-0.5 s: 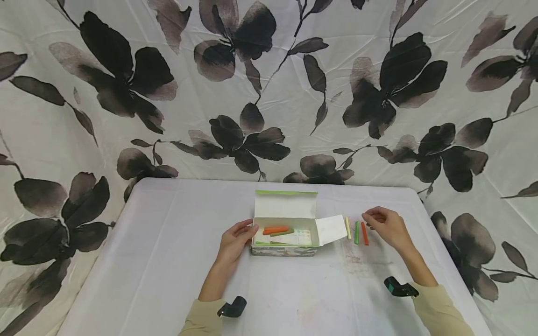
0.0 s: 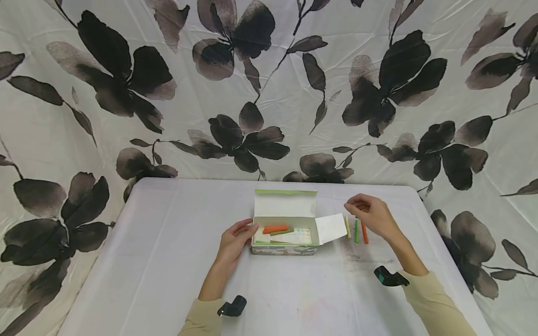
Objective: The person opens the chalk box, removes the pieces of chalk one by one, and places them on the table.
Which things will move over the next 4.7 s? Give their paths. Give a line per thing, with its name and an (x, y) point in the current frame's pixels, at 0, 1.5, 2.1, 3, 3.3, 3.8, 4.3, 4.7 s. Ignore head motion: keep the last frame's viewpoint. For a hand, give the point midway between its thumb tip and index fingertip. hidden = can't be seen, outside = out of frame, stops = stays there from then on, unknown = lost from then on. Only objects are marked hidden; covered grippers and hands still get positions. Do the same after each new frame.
olive chalk stick: (282, 243) (282, 243) (280, 243) (306, 214) (323, 210) (350, 208) (368, 212) (375, 223)
right hand: (337, 205) (275, 241) (275, 241) (299, 217) (315, 210) (341, 206) (359, 212) (366, 220)

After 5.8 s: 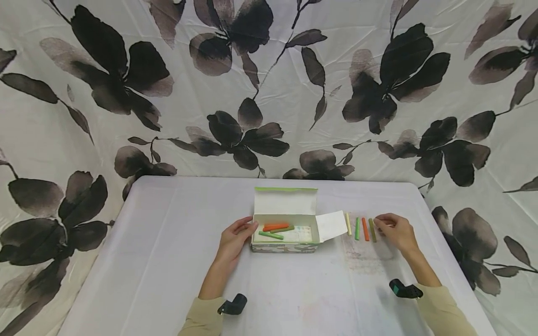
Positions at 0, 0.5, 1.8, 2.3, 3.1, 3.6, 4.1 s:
right hand: (366, 219) (356, 207) (287, 213) (273, 233) (278, 241) (279, 245) (277, 239)

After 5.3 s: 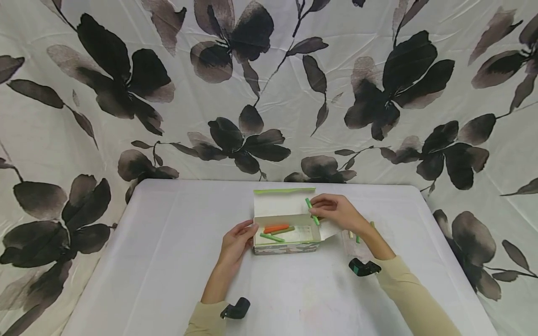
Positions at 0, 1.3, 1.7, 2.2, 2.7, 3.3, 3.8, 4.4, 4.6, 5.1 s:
green chalk stick: (313, 212) (368, 228) (377, 238) (376, 241) stops
right hand: (302, 207) (363, 220) (372, 230) (371, 234) (370, 226) (351, 211) (324, 205) (286, 218) (279, 224) (269, 235)

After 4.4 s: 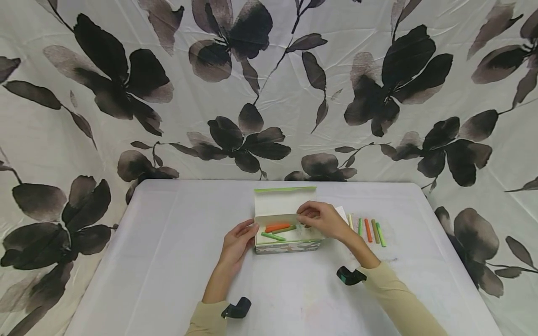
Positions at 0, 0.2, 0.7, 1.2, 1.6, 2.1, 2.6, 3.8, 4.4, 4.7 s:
green chalk stick: (273, 236) (273, 236) (273, 236) (272, 236) (274, 234) (288, 221) (311, 217) (366, 237) (363, 251) (359, 256)
right hand: (289, 216) (282, 222) (273, 233) (268, 236) (270, 234) (283, 224) (304, 220) (358, 237) (356, 253) (351, 257)

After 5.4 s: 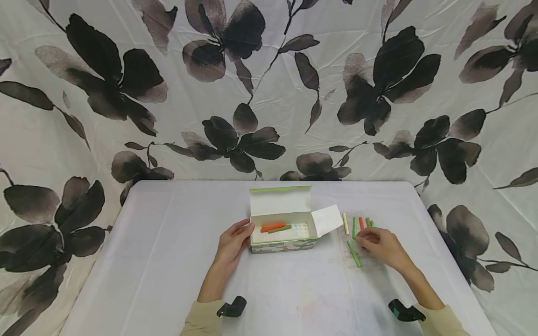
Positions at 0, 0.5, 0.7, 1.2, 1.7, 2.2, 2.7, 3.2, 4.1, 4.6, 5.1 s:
olive chalk stick: (279, 229) (279, 229) (279, 229) (279, 229) (279, 229) (279, 229) (279, 229) (277, 231) (281, 230) (293, 221) (315, 216)
right hand: (347, 237) (340, 215) (332, 210) (305, 210) (285, 220) (277, 226) (276, 229) (276, 230) (277, 232) (286, 223) (307, 218)

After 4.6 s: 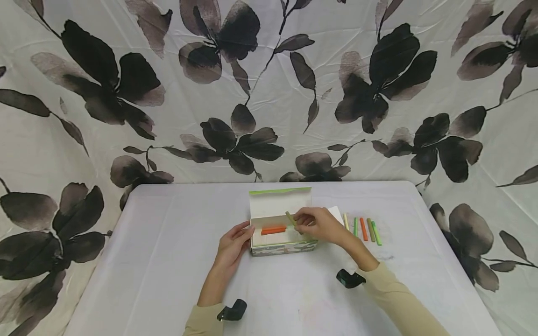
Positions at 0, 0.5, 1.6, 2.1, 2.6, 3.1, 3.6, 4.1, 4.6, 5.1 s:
olive chalk stick: (293, 222) (315, 217) (363, 230) (367, 246) (365, 254) stops
right hand: (286, 224) (307, 219) (355, 230) (358, 247) (357, 256) (357, 240) (350, 217) (322, 207) (296, 212) (278, 224)

